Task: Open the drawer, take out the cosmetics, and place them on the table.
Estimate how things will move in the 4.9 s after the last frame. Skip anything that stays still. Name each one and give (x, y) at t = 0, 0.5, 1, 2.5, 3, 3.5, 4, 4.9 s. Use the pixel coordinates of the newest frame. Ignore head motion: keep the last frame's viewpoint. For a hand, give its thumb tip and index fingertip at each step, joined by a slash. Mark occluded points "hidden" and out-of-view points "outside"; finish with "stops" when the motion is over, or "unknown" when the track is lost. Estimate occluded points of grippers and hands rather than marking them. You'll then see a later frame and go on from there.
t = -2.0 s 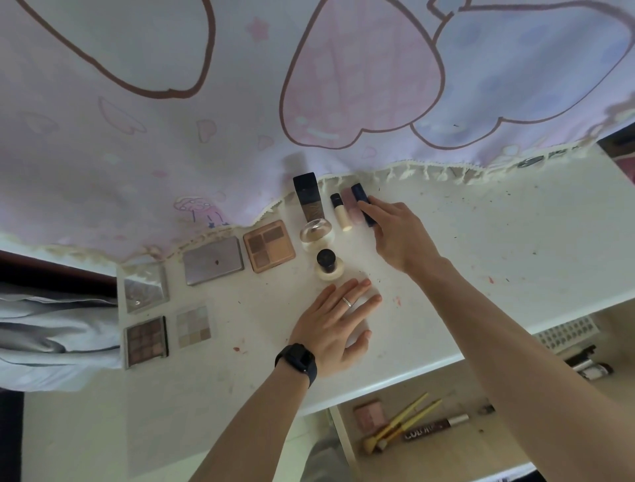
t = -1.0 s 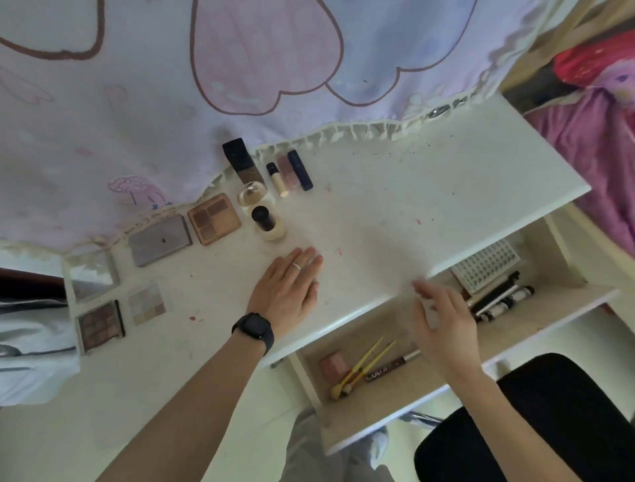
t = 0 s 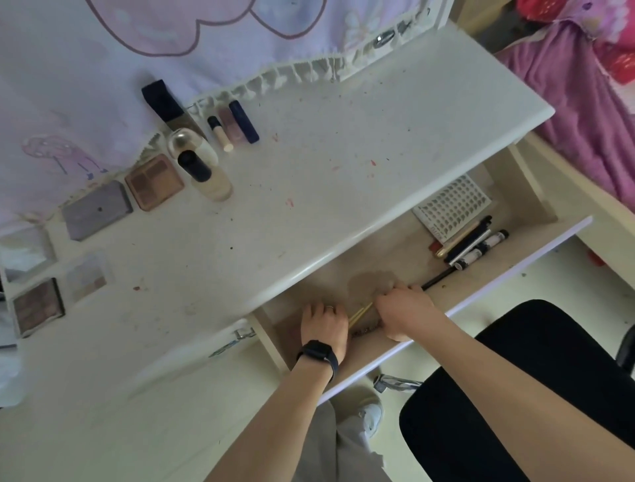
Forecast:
pair of yellow makeup brushes: (353, 319) (364, 309) (361, 285) (205, 260) (218, 257) (214, 246) (222, 237) (227, 237)
slim brown lettered tube with silver cap: (375, 325) (422, 287) (370, 268) (255, 122) stops
left hand: (333, 323)/(334, 316) (363, 316)/(360, 315) (361, 255)/(359, 250) (199, 227)/(202, 234) (211, 226)/(211, 230) (207, 244)/(198, 240) (213, 230)/(207, 228) (252, 294)/(247, 297)
right hand: (392, 317)/(382, 299) (435, 306)/(423, 298) (375, 288)/(378, 281) (261, 154)/(265, 137) (228, 262)/(228, 252) (222, 259)/(228, 249) (238, 262)/(239, 249) (355, 315)/(351, 315)

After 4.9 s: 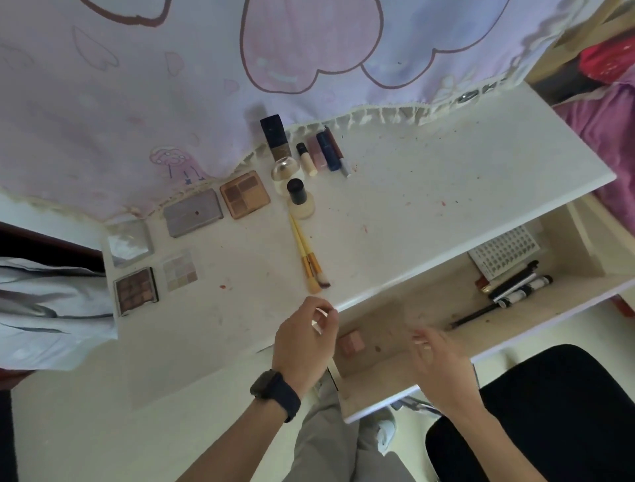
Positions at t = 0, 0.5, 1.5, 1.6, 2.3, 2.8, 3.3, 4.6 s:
pink blush compact: (351, 343) (374, 310) (434, 223) (433, 221) (433, 224) (435, 223) (405, 239) (351, 254)
gold tube and black pencil: (508, 276) (508, 276) (517, 278) (519, 275) (496, 283) (505, 284) (469, 234) (349, 153)
left hand: (336, 310)/(334, 313) (349, 351)/(366, 335) (463, 226)/(460, 208) (463, 222)/(459, 206) (460, 223)/(455, 206) (462, 219)/(454, 204) (418, 231)/(419, 216) (352, 244)/(352, 231)
right hand: (416, 341)/(409, 339) (413, 370)/(419, 369) (509, 277)/(512, 285) (510, 277)/(512, 284) (494, 272)/(486, 284) (497, 277)/(494, 285) (461, 228)/(461, 229) (394, 198)/(390, 192)

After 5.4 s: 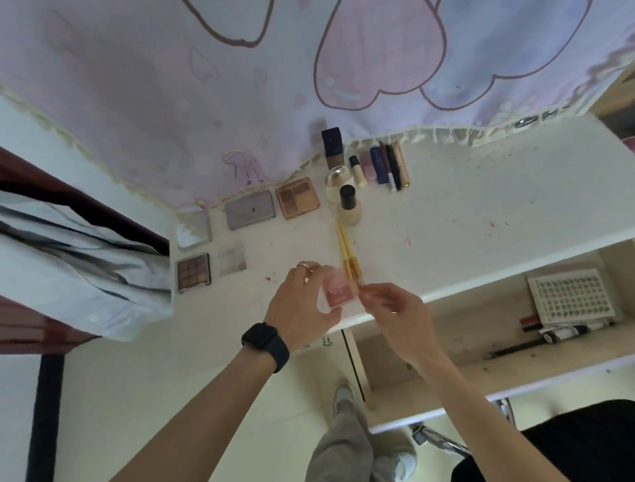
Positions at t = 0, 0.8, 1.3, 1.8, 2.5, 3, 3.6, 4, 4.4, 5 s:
pink blush compact: (337, 287) (272, 257) stops
red pencil and black pencil: (531, 323) (531, 323) (531, 323) (531, 323) (534, 323) (526, 321) (554, 354) (527, 290) (455, 189) (407, 169)
left hand: (340, 306)/(334, 268) (276, 269)/(267, 238) (272, 269)/(268, 237) (442, 343)/(449, 324) (542, 328)/(524, 310) (504, 321)/(498, 322) (537, 375)/(519, 381) (489, 288)/(483, 277) (435, 238)/(423, 200) (433, 239)/(422, 200)
right hand: (361, 294)/(359, 291) (384, 269)/(396, 256) (381, 267)/(392, 253) (481, 389)/(484, 371) (578, 348)/(596, 357) (573, 349)/(579, 368) (550, 353)/(531, 358) (522, 283)/(513, 286) (448, 183)/(451, 193) (416, 167)/(410, 166)

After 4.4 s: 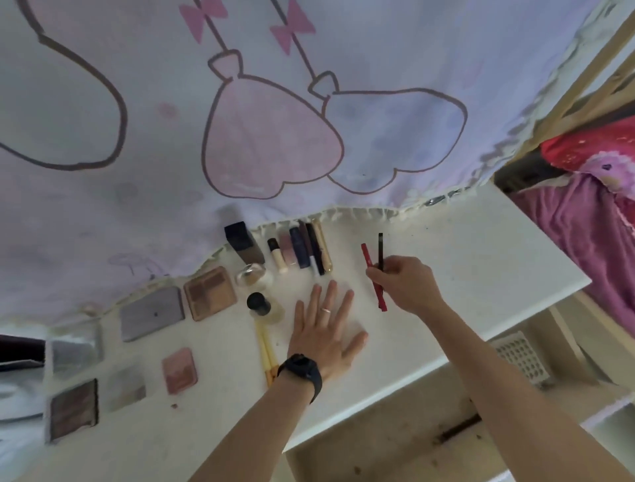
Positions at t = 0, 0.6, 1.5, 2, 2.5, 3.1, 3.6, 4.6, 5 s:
red pencil and black pencil: (377, 274) (330, 247) stops
white pencil and black pencil: hidden hidden (506, 412) (485, 400) (487, 398) (478, 389) (485, 456) (362, 257) (340, 248)
left hand: (363, 331)/(348, 288) (362, 331)/(346, 287) (470, 433)/(478, 410) (484, 401)/(471, 385) (477, 406)/(467, 386) (448, 389)/(446, 392) outside (376, 340)/(367, 296) (373, 341)/(364, 295)
right hand: (370, 269)/(374, 280) (339, 247)/(333, 245) (515, 458)/(539, 456) (515, 450)/(532, 438) (511, 449)/(530, 440) (512, 444)/(529, 440) (502, 464)/(488, 455) (350, 253)/(356, 254) (335, 245)/(342, 235)

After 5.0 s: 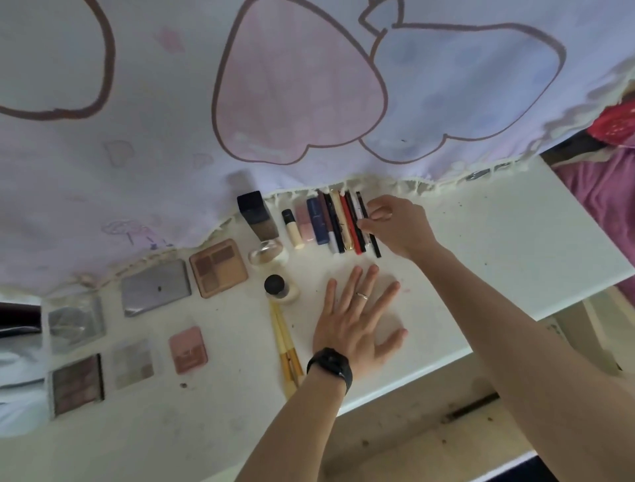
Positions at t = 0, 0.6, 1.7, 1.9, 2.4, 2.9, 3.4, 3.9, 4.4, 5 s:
long black pencil with clear cap: (471, 407) (471, 407) (481, 399) (484, 405) (461, 355) (453, 352) (454, 352) (463, 344) (435, 295) (372, 219)
small white tube with black ends: (515, 387) (515, 387) (515, 387) (515, 387) (506, 391) (497, 395) (488, 399) (487, 402) (462, 326) (400, 221)
left hand: (399, 328)/(391, 278) (397, 328)/(389, 279) (478, 414)/(470, 412) (480, 420)/(471, 411) (480, 354)/(482, 351) (468, 345)/(469, 343) (470, 348)/(467, 341) (479, 351)/(470, 345) (380, 302)/(370, 273) (377, 304)/(368, 265)
right hand: (361, 221)/(368, 209) (420, 238)/(418, 227) (523, 453)/(539, 437) (531, 458)/(546, 445) (504, 402)/(503, 390) (513, 396)/(506, 390) (501, 407)/(496, 398) (480, 388)/(477, 373) (443, 319)/(447, 313) (390, 223)/(389, 224)

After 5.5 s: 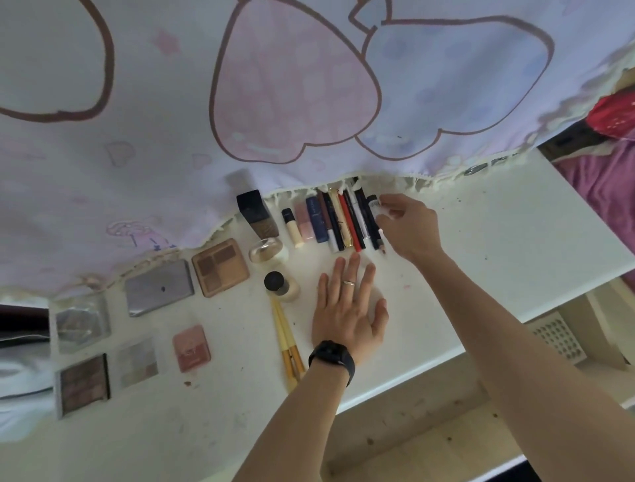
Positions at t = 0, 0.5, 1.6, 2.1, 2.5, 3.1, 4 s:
clear false eyelash box: (557, 338) (557, 338) (548, 341) (536, 329) (527, 327) (540, 356) (553, 219)
right hand: (382, 215)/(379, 198) (385, 221)/(378, 200) (527, 352)/(574, 359) (497, 318)/(538, 344) (489, 320)/(542, 344) (519, 375)/(564, 354) (567, 259)/(584, 231)

